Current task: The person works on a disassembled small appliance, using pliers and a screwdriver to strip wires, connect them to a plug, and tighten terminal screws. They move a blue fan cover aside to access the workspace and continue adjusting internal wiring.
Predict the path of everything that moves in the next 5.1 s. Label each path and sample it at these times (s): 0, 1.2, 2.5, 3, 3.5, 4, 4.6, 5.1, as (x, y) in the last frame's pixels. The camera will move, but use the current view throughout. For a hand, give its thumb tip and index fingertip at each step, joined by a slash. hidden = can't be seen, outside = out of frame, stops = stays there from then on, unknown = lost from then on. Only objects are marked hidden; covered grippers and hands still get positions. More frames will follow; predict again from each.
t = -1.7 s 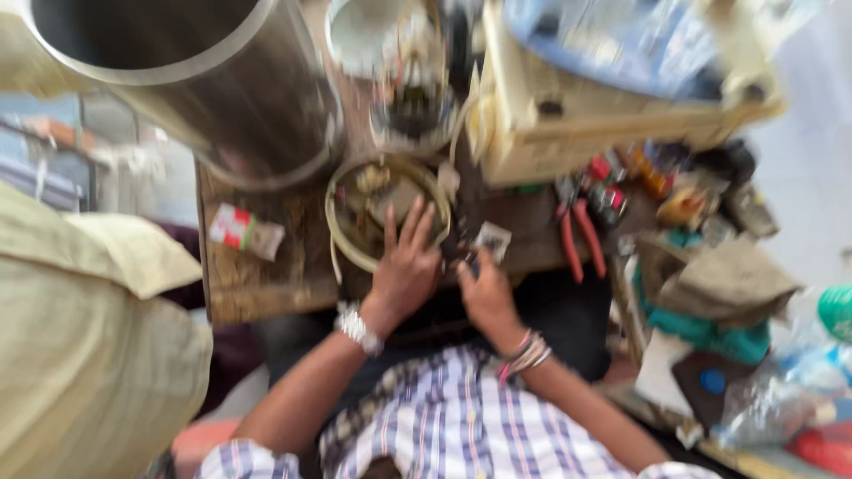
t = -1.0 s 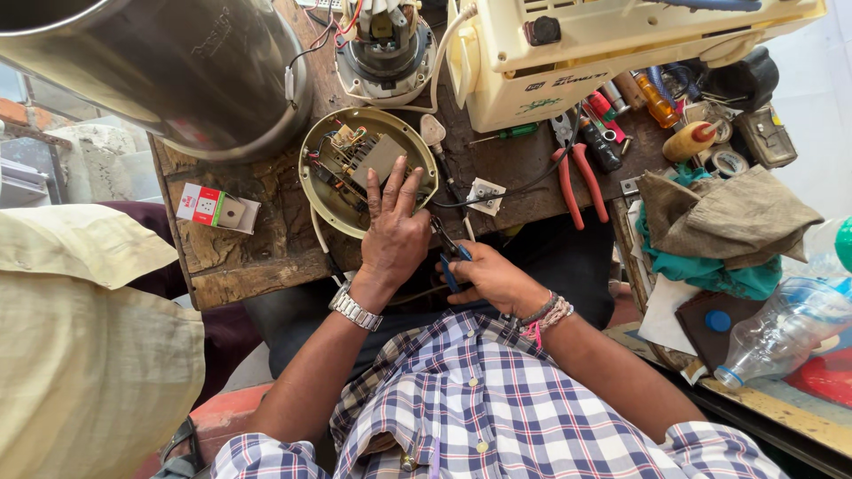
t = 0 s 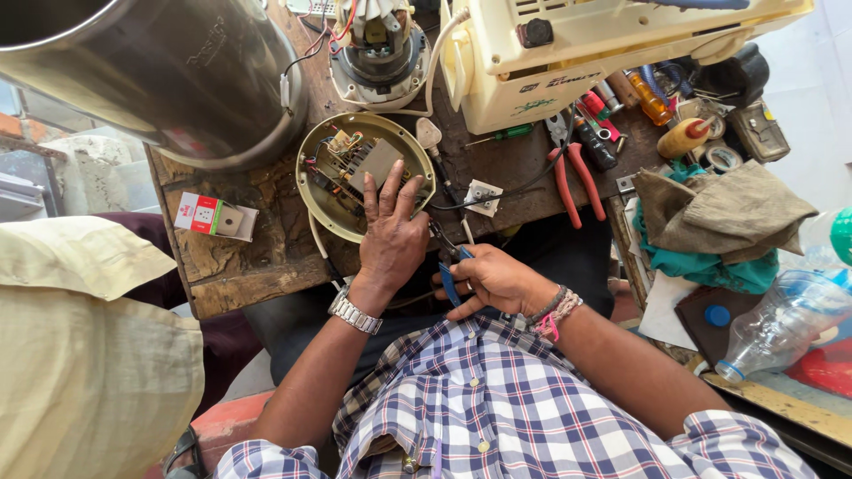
blue-handled wire stripper pliers: (450, 258) (460, 223) (446, 238) (462, 210) (445, 235) (443, 229) stops
left hand: (424, 222)/(419, 224) (426, 215)/(415, 217) (422, 216)/(413, 220) (426, 221)/(420, 212) (414, 218)/(409, 208) (417, 223)/(415, 221) stops
right hand: (452, 266)/(440, 266) (465, 238)/(459, 208) (446, 257)/(444, 223) (459, 241)/(459, 222) (456, 254)/(455, 227) (459, 256)/(456, 230) (452, 251)/(453, 234) (451, 254)/(454, 240)

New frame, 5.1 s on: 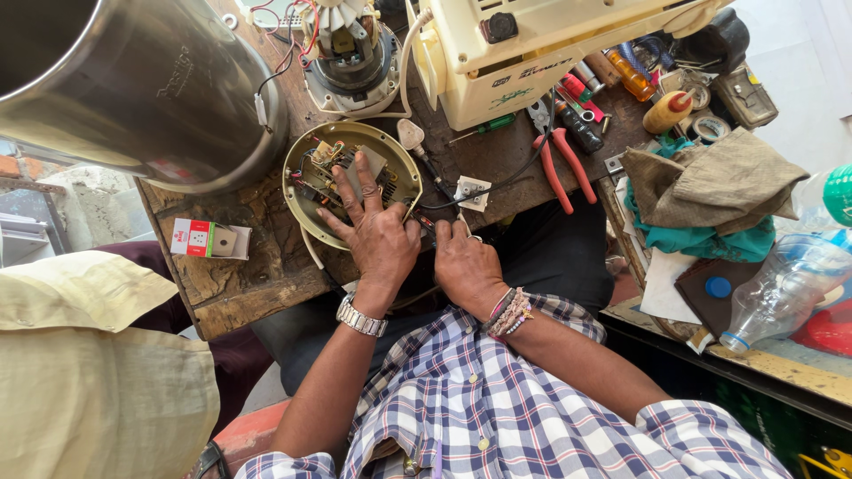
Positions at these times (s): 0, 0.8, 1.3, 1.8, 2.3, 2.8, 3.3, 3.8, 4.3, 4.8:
blue-handled wire stripper pliers: (433, 226) (427, 223) (428, 223) (445, 236) (447, 236) (450, 238) (440, 244) (441, 247) (434, 255) (447, 245)
left hand: (410, 222)/(408, 221) (412, 218)/(406, 215) (407, 220)/(403, 220) (421, 225)/(407, 218) (426, 230)/(406, 220) (427, 230)/(406, 220) (407, 219)/(413, 211) (413, 219)/(406, 228) unknown
right hand: (447, 250)/(448, 236) (447, 253)/(440, 222) (448, 248)/(441, 224) (437, 245)/(430, 236) (435, 239)/(431, 227) (437, 234)/(445, 224) (431, 244)/(432, 238) (433, 250)/(428, 240) (445, 239)/(425, 253) (438, 250)/(432, 247)

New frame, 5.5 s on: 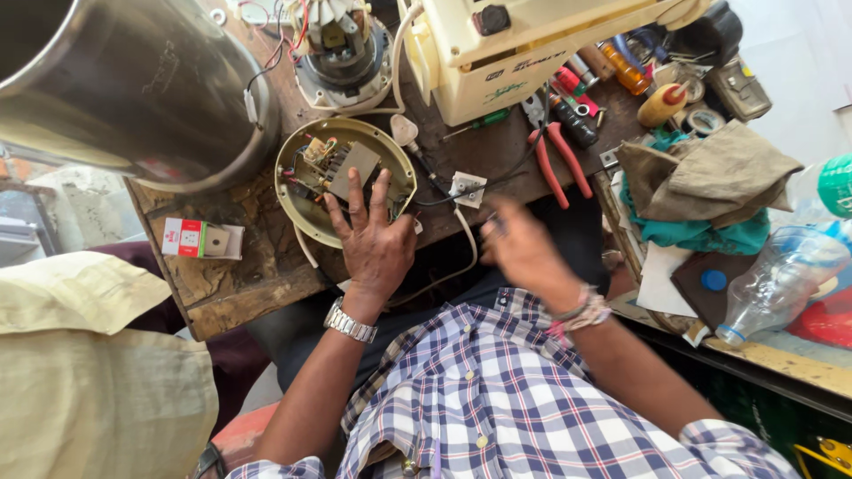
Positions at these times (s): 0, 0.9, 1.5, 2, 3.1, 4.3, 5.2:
blue-handled wire stripper pliers: (494, 222) (439, 226) (437, 228) (433, 226) (442, 236) (442, 224) (432, 222)
right hand: (487, 228)/(488, 200) (447, 252)/(452, 218) (446, 254)/(451, 222) (447, 249)/(447, 227) (440, 246)/(445, 234) (458, 250)/(448, 207) (451, 253)/(446, 211)

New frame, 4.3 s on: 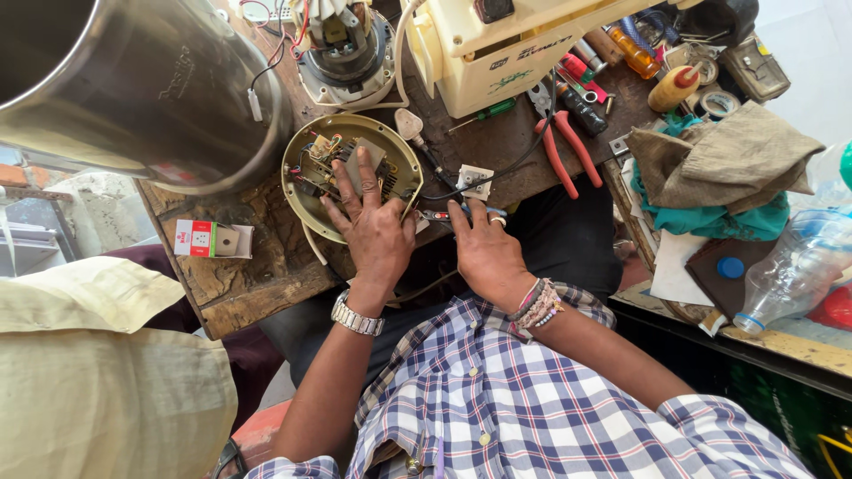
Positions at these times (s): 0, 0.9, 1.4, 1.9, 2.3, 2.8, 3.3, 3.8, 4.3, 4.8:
blue-handled wire stripper pliers: (450, 217) (440, 216) (433, 216) (433, 219) (435, 227) (442, 217) (435, 218) (440, 222) (440, 238) (430, 222)
right hand: (467, 243)/(456, 200) (460, 246)/(454, 204) (451, 244)/(450, 225) (451, 240)/(451, 226) (433, 237)/(446, 226) (438, 225)/(451, 207) (434, 226)/(442, 223) (434, 229)/(438, 212) (440, 245)/(449, 223) (449, 244)/(443, 211)

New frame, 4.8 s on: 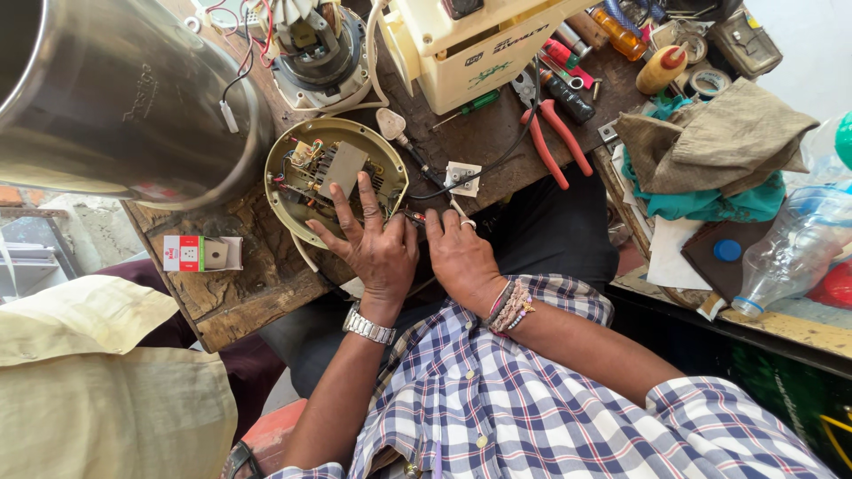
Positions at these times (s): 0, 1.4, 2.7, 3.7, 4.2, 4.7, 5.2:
blue-handled wire stripper pliers: (421, 220) (503, 140) (519, 109) stops
white square electrical socket: (462, 180) (496, 135) (510, 143) stops
white plug with taped cord: (390, 125) (409, 123) (423, 131) stops
thin black power cable: (443, 192) (440, 193) (451, 193) (482, 183) (464, 189) (473, 185) (483, 178)
left hand: (409, 217)/(402, 228) (415, 220)/(399, 230) (386, 231)/(384, 212) (400, 222)/(385, 206) stops
right hand: (441, 240)/(433, 207) (498, 157)/(504, 157) (407, 221)/(414, 223) (425, 213)/(442, 211) (415, 218)/(427, 222) (411, 215)/(420, 215) (413, 224)/(414, 214)

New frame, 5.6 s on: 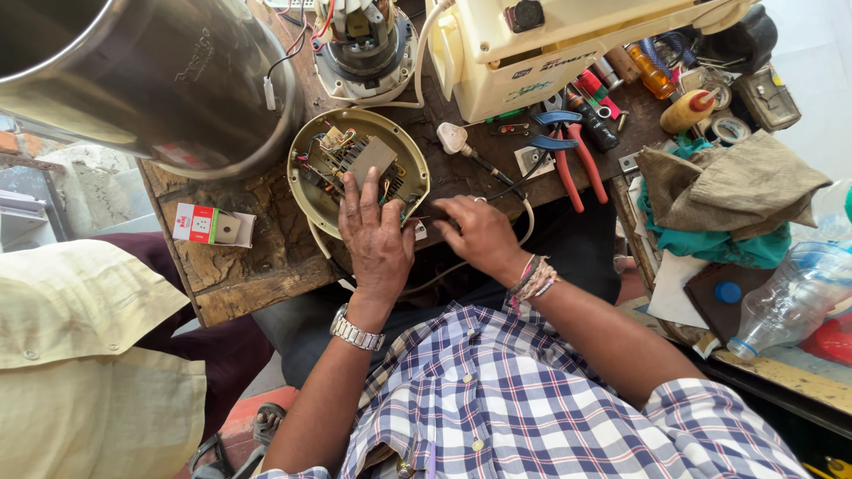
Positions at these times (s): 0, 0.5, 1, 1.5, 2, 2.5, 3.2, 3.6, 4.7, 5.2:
white square electrical socket: (534, 161) (534, 161) (534, 161) (534, 161) (534, 161) (534, 161) (534, 161) (545, 175) (433, 181) (399, 166)
thin black power cable: (493, 198) (488, 199) (493, 196) (494, 197) (469, 202) stops
left hand: (414, 221)/(402, 204) (410, 220)/(405, 215) (412, 218)/(407, 213) (413, 217)/(408, 212) (413, 222)/(406, 199) (529, 314)/(547, 273) (434, 201)/(395, 162) (432, 200)/(398, 166) (416, 175)/(413, 146) (391, 168)/(374, 136)
right hand: (435, 223)/(437, 208) (425, 210)/(432, 209) (435, 211)/(425, 208) (427, 213)/(421, 213) (457, 225)/(453, 216) (488, 231)/(421, 236) (537, 174)/(547, 165) (550, 173)/(558, 167) (443, 213)/(444, 180) unknown

